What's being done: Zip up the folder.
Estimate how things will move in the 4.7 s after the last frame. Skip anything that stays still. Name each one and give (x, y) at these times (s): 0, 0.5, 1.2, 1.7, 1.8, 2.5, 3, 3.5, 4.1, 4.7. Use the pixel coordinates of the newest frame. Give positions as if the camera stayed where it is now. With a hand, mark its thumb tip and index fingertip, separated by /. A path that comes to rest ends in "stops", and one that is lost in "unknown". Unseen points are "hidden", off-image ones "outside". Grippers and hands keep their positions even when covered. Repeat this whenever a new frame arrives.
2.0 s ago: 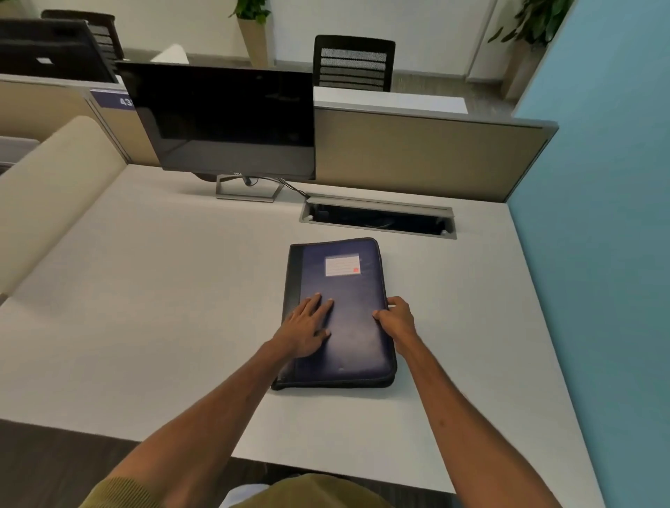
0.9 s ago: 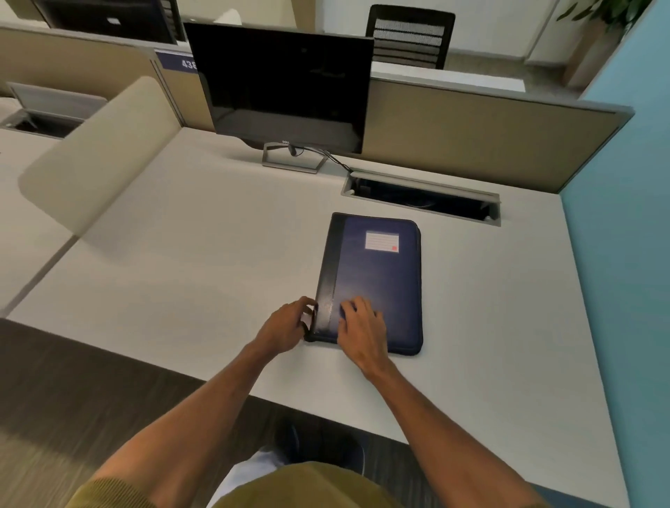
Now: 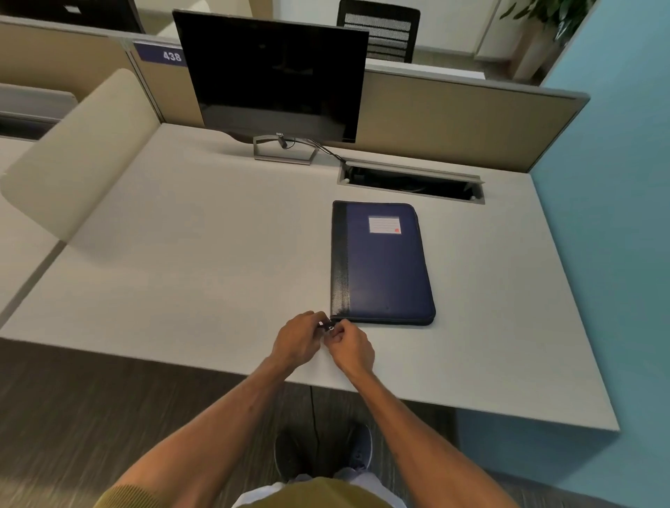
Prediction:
navy blue zip folder: (380, 262) (382, 262) (383, 261) (384, 261) (383, 262) (385, 262) (376, 263) (373, 258) (360, 256) (352, 259)
left hand: (318, 326)/(324, 322) (322, 325)/(323, 323) (317, 325)/(342, 303) (317, 326)/(347, 302) (321, 327)/(347, 303) (345, 327)/(351, 306) (321, 322)/(333, 304) (326, 304)/(323, 293) (346, 303)/(312, 302) (325, 307)/(323, 324)
right hand: (327, 333)/(334, 332) (332, 329)/(338, 328) (334, 325)/(338, 323) (351, 319)/(354, 322) (355, 320)/(358, 324) (353, 325)/(357, 320) (420, 332)/(420, 338) (419, 323)/(417, 325) (372, 327)/(373, 332) (364, 312)/(362, 308)

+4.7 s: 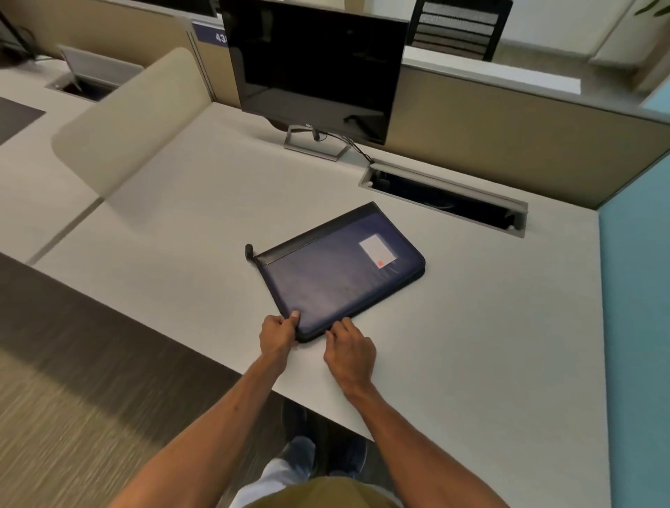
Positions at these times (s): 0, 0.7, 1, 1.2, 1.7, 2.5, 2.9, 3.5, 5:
navy blue zip folder: (337, 269) (339, 261) (336, 261) (330, 265) (321, 262) (318, 266) (317, 266) (315, 265) (307, 266)
left hand: (297, 312)/(292, 328) (299, 304)/(290, 315) (294, 303)/(285, 313) (278, 301)/(269, 311) (301, 287)/(293, 266) (371, 299)/(385, 280) (362, 311)/(377, 292) (376, 252)/(389, 243) (365, 230)/(370, 211)
right hand: (331, 327)/(334, 323) (343, 318)/(346, 321) (373, 298)/(376, 305) (401, 287)/(404, 294) (405, 294)/(406, 299) (412, 284)/(413, 289) (399, 251)/(399, 255) (395, 253)/(394, 258) (388, 246)/(387, 250)

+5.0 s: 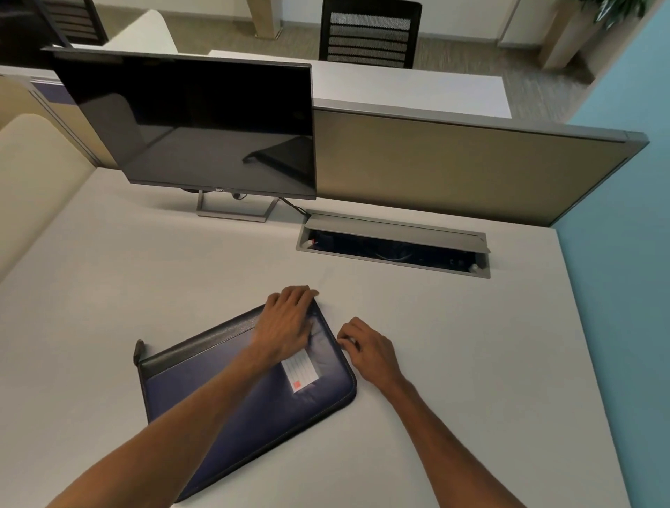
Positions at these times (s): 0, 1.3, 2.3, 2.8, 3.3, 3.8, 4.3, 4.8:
navy blue zip folder: (247, 393) (192, 409) (193, 400) (196, 396) (230, 394) (227, 389) (264, 385) (301, 384)
left hand: (313, 321)/(314, 292) (234, 462)/(236, 478) (227, 461)/(232, 466) (229, 458)/(231, 462) (322, 418)/(330, 417) (202, 356)/(211, 342) (214, 362)/(212, 340) (250, 385)/(246, 357)
right hand: (344, 336)/(345, 339) (291, 438)/(294, 436) (311, 350)/(311, 354) (306, 342)/(309, 343) (358, 376)/(364, 367) (279, 407)/(283, 428) (330, 389)/(335, 387) (347, 392)/(370, 369)

